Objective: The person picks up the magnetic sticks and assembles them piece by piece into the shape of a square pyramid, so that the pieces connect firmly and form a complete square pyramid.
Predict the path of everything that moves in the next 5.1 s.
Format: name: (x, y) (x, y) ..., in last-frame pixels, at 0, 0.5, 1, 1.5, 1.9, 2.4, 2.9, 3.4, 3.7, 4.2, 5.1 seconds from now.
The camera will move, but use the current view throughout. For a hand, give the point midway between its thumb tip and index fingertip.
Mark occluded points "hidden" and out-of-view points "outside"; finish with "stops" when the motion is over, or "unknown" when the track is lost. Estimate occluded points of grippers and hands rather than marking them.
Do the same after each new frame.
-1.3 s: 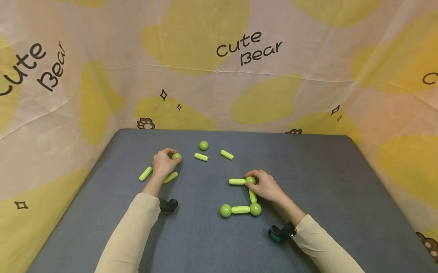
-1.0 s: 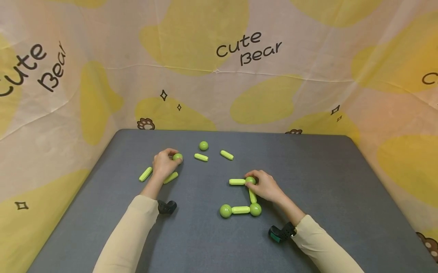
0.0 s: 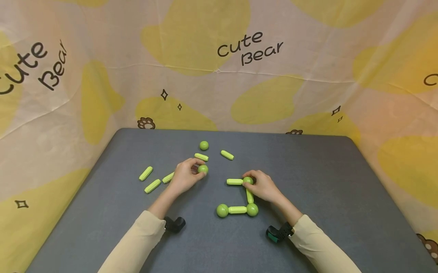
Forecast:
green magnetic ball: (203, 169) (215, 179) (221, 182) stops
light green magnetic stick: (168, 178) (168, 178) (168, 178) (168, 178) (168, 178) (168, 178) (168, 178) (168, 178) (172, 176) (173, 175) (196, 181)
left hand: (203, 169) (214, 178) (221, 181) (221, 182) (221, 183) (212, 179) (185, 170) (171, 172) (172, 174) (174, 174) (196, 180)

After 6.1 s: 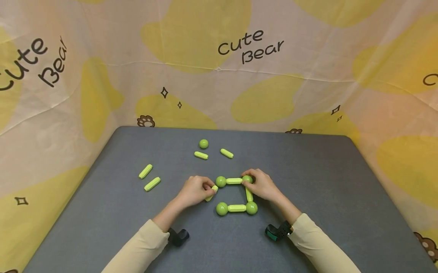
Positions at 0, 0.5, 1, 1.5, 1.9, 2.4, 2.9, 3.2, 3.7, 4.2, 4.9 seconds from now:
light green magnetic stick: (211, 193) (214, 193) (217, 192) stops
left hand: (212, 190) (214, 189) (215, 187) (218, 187) (218, 188) (217, 187) (215, 187) (206, 184) (175, 174) (154, 177) (151, 181)

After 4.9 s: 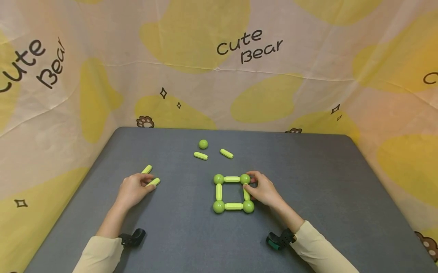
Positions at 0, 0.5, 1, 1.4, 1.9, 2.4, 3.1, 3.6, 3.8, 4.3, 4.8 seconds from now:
light green magnetic stick: (153, 184) (157, 180) (172, 176) (188, 180) (206, 187) (220, 195) (221, 199) (221, 199) (221, 199) (226, 199) (235, 202)
left hand: (151, 182) (156, 179) (171, 175) (186, 180) (206, 188) (218, 197) (219, 200) (210, 182) (215, 178) (217, 179) (216, 185)
right hand: (243, 180) (243, 181) (243, 180) (242, 179) (243, 179) (242, 179) (243, 179) (246, 190) (246, 196) (249, 196) (252, 189)

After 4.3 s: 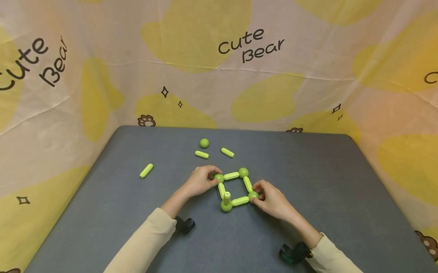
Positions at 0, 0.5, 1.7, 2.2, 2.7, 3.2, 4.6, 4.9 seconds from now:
green magnetic ball: (219, 179) (218, 185) (218, 194) stops
light green magnetic stick: (222, 190) (226, 195) (230, 202) stops
light green magnetic stick: (227, 198) (236, 201) (243, 205) stops
light green magnetic stick: (146, 171) (146, 171) (146, 171) (146, 171) (146, 171) (149, 167) (180, 167) (193, 172)
left hand: (218, 178) (217, 184) (212, 189) (172, 166) (145, 161) (146, 165) (178, 167) (191, 171)
right hand: (250, 195) (253, 188) stops

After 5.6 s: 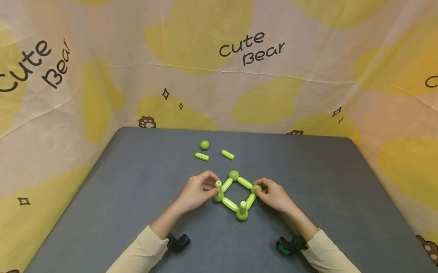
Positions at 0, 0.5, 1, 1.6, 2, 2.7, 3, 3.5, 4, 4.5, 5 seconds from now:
green magnetic ball: (218, 197) (218, 197) (219, 198) (223, 206) (229, 211) (229, 211) (229, 211) (231, 214) (236, 215) stops
light green magnetic stick: (230, 204) (230, 204) (231, 204) (237, 206) (243, 207) (242, 207) (242, 206) (243, 204) (246, 203) stops
light green magnetic stick: (243, 207) (243, 207) (244, 205) (253, 201) (258, 198) (258, 198) (258, 198) (256, 192) (256, 188) stops
light green magnetic stick: (218, 187) (219, 187) (219, 188) (222, 197) (228, 204) (229, 203) (229, 203) (231, 206) (236, 208) stops
left hand: (216, 187) (218, 188) (217, 194) (220, 205) (224, 208) (216, 180) (220, 181) (214, 187) (213, 192) (205, 179) (195, 156)
right hand: (251, 188) (251, 188) (251, 185) (247, 178) (245, 175) (257, 196) (254, 200) (251, 195) (251, 192) stops

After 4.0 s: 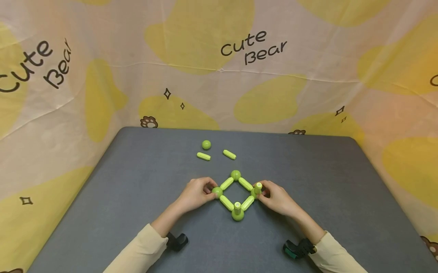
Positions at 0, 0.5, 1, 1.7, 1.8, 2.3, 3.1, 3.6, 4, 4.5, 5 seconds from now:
light green magnetic stick: (204, 156) (204, 156) (204, 156) (204, 156) (204, 156) (206, 158) (214, 163) (217, 171) (218, 181) (217, 185) (217, 189)
left hand: (215, 192) (207, 179) (196, 156) (203, 155) (204, 156) (205, 158) (212, 163) (216, 174) (217, 183) (217, 187) (215, 195)

